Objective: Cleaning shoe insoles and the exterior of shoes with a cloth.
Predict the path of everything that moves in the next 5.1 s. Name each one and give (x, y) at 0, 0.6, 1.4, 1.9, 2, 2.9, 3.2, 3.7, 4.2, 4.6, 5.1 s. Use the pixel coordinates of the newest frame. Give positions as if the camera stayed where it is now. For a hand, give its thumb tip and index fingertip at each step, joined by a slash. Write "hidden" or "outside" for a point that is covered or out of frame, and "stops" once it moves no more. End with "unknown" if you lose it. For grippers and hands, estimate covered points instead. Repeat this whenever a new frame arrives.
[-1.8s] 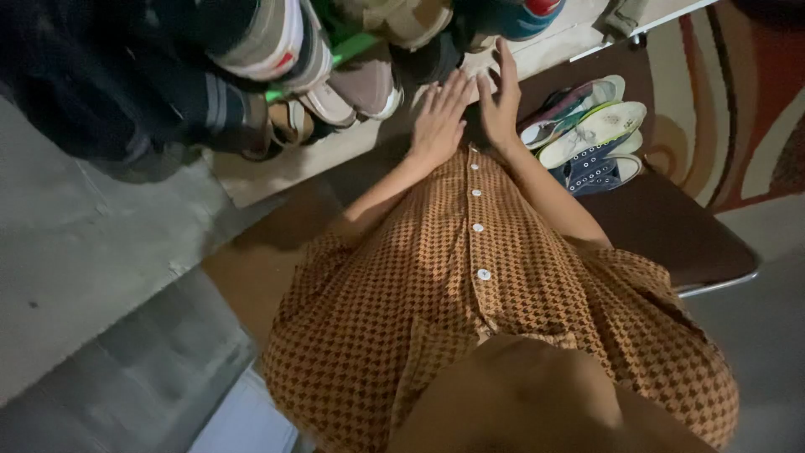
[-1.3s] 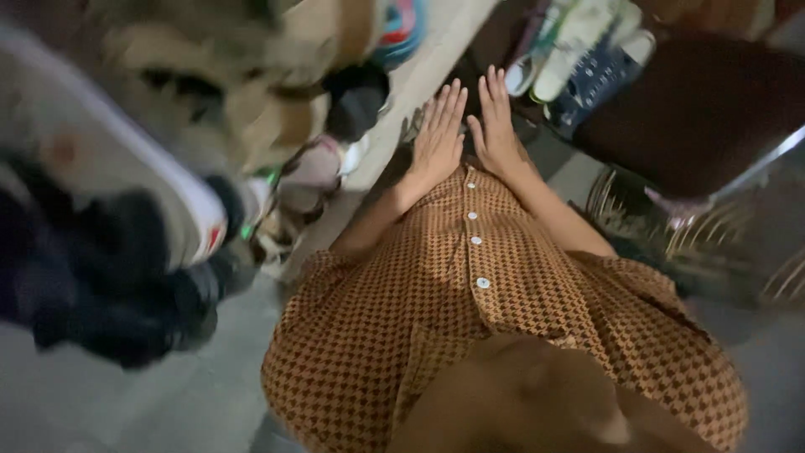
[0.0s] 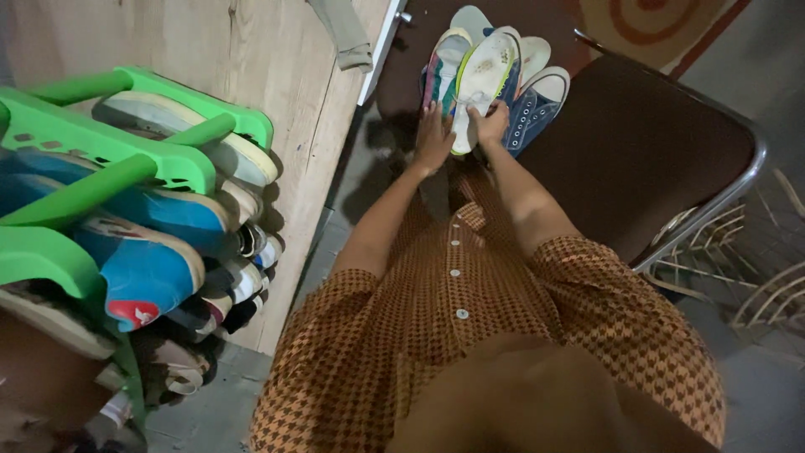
white worn insole: (482, 88) (483, 84) (483, 88) (457, 91) (429, 95) (196, 125) (157, 110) (110, 120) (152, 136) (160, 180) (154, 178)
gray cloth: (342, 30) (342, 30) (342, 30) (342, 30) (342, 30) outside outside (326, 144) (299, 133) outside (336, 60)
left hand: (458, 130)/(439, 97) (457, 125)/(438, 93) (457, 127)/(436, 95) (447, 121)/(420, 84) (425, 124)/(413, 95) (193, 148)/(240, 132) (149, 139)/(215, 114) (102, 141)/(167, 108) (125, 130)/(199, 124) (134, 168)/(212, 181) (132, 160)/(214, 163)
right hand: (470, 106)/(490, 103) (479, 101)/(497, 99) (476, 100)/(500, 98) (457, 107)/(472, 105) (429, 113)/(443, 103) (206, 50)/(174, 9) (217, 68)/(209, 20) (291, 202)/(253, 195) (248, 209)/(202, 201) (271, 105)/(220, 70) (277, 140)/(228, 120)

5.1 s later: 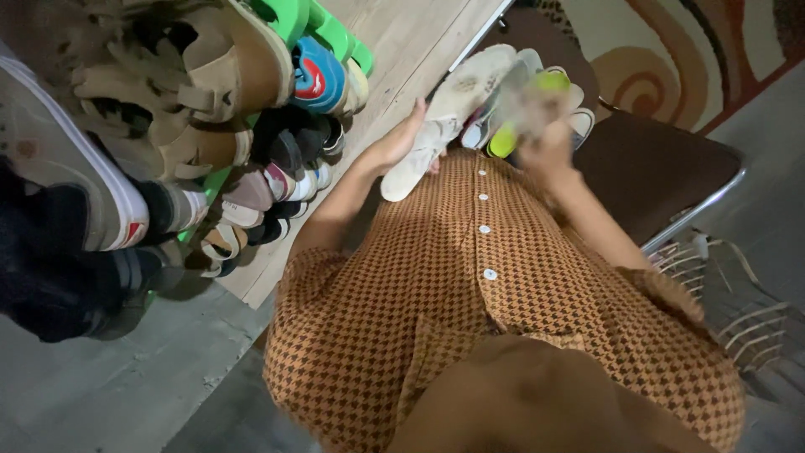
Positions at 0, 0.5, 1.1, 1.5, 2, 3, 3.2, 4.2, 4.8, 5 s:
white worn insole: (447, 116) (456, 76) (430, 70) (436, 39) (447, 30) stops
neon green insole: (518, 120) (518, 120) (518, 120) (518, 120) (518, 120) (567, 141) (571, 136) (543, 43) (531, 45) (546, 45)
gray cloth: (528, 103) (457, 123) (494, 114) (474, 83) (499, 107) (560, 166) (557, 166) (582, 71) (574, 103) (523, 117)
left hand: (418, 98)/(449, 131) (425, 66)/(462, 90) (436, 85)/(440, 84) (432, 112)/(422, 93) (447, 126)/(436, 104) (511, 177)/(503, 154) (510, 166)/(503, 148) (486, 77)/(508, 74) (474, 76)/(514, 56) (488, 75)/(522, 76)
right hand: (527, 130)/(517, 100) (481, 137)/(463, 116) (471, 143)/(484, 123) (454, 101)/(472, 89) (485, 115)/(487, 114) (542, 172)/(557, 172) (539, 170)/(552, 169) (577, 115)/(581, 60) (595, 139)/(585, 110) (543, 153)/(515, 114)

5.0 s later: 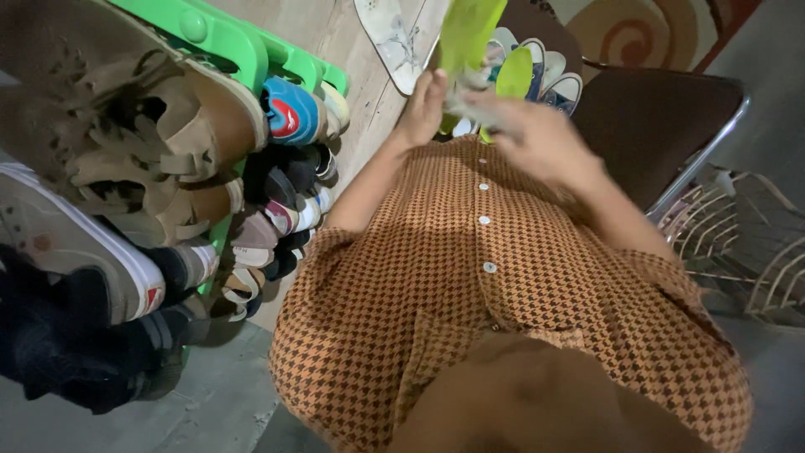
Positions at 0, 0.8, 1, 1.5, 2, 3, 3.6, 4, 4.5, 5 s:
neon green insole: (465, 38) (454, 86) (461, 93) (448, 104) (396, 61) (372, 38) stops
neon green insole: (511, 83) (511, 83) (511, 83) (511, 83) (511, 83) (511, 83) (511, 83) (526, 98) (534, 92) (461, 84)
gray cloth: (478, 106) (568, 56) (481, 94) (560, 32) (451, 80) (425, 56) (534, 129) (535, 129) (553, 132) (530, 87)
left hand: (431, 72)/(472, 62) (415, 86)/(454, 98) (433, 89)/(459, 82) (419, 107)/(450, 122) (412, 90)/(416, 82) (411, 99)/(381, 77) (476, 151)/(466, 122) (490, 157)/(478, 129) (491, 144)/(479, 117) (452, 116)/(461, 96)
right hand: (503, 140)/(465, 106) (542, 85)/(562, 53) (498, 104)/(498, 86) (555, 74)/(552, 51) (440, 111)/(448, 85) (423, 75)/(432, 56) (520, 140)/(532, 135) (514, 137)/(535, 132) (521, 137)/(532, 132) (494, 112)/(508, 98)

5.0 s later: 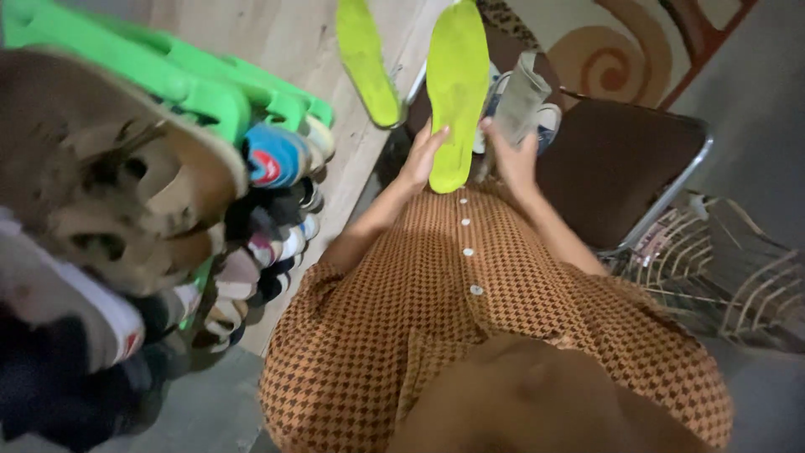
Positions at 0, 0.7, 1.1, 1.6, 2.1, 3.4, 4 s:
neon green insole: (457, 94) (418, 89) (410, 89) (427, 98) (430, 137) (377, 58) (357, 57)
gray cloth: (519, 98) (476, 131) (479, 146) (456, 153) (443, 151) (424, 83) (407, 73)
left hand: (446, 127)/(454, 108) (415, 101)/(449, 89) (397, 103)/(444, 87) (397, 105)/(431, 83) (411, 123)/(447, 142) (395, 109)/(381, 98) (405, 105)/(384, 92)
right hand: (487, 122)/(500, 109) (499, 158)/(472, 129) (501, 174)/(469, 147) (479, 169)/(465, 136) (488, 142)/(474, 135) (420, 107)/(431, 86) (411, 94)/(422, 76)

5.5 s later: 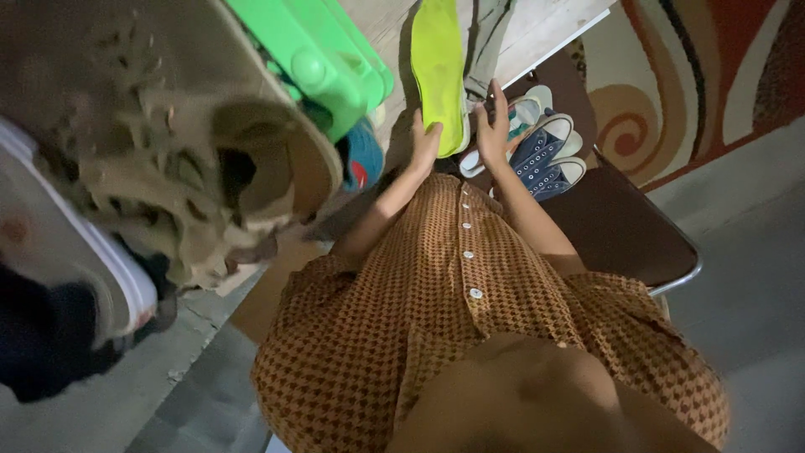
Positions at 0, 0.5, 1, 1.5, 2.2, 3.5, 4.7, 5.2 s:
neon green insole: (419, 69) (382, 116) (332, 181) (241, 276) (256, 244) (273, 210) (289, 212) (303, 214)
neon green insole: (439, 69) (427, 79) (401, 142) (302, 226) (317, 197) (323, 164) (331, 165) (333, 168)
left hand: (440, 122)/(430, 105) (420, 142)/(400, 119) (372, 207)/(362, 174) (293, 244)/(272, 239) (286, 224)/(264, 188) (299, 206)/(269, 170) (324, 185)/(285, 147) (326, 200)/(283, 169)
right hand: (479, 104)/(496, 76) (447, 128)/(445, 101) (389, 205)/(406, 168) (344, 254)/(334, 219) (346, 241)/(347, 201) (354, 195)/(345, 152) (359, 189)/(348, 152) (364, 186)/(355, 155)

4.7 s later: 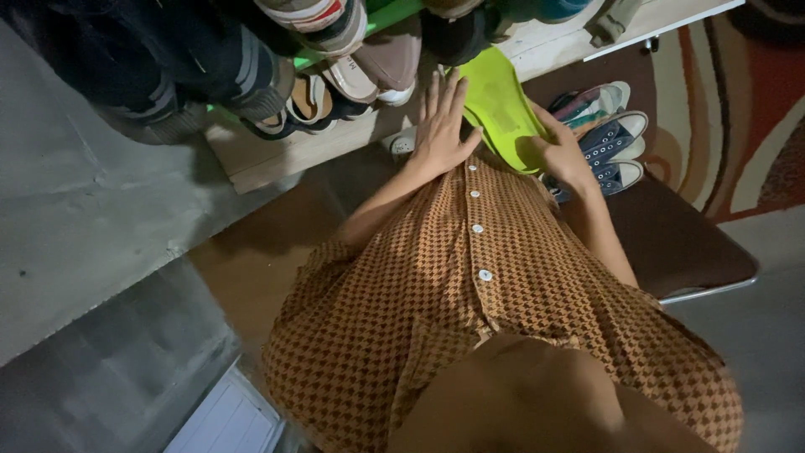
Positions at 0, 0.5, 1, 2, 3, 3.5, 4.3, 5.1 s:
neon green insole: (491, 128) (493, 134) (498, 143) (517, 146) (482, 128) (481, 132) (480, 140) hidden
neon green insole: (503, 107) (499, 112) (504, 120) (512, 115) (492, 108) (497, 115) (492, 119) (484, 116)
left hand: (479, 128)/(461, 77) (484, 141)/(458, 96) (499, 149)/(473, 104) (504, 136)/(473, 95) (470, 147)/(447, 93) (472, 146)/(450, 91) (480, 151)/(463, 103) (477, 151)/(453, 101)
right hand: (527, 137)/(524, 99) (529, 137)/(523, 105) (537, 140)/(533, 102) (539, 127)/(536, 100) (524, 109)/(514, 87) (520, 131)/(517, 110) (507, 140)/(513, 101) (503, 141)/(506, 97)

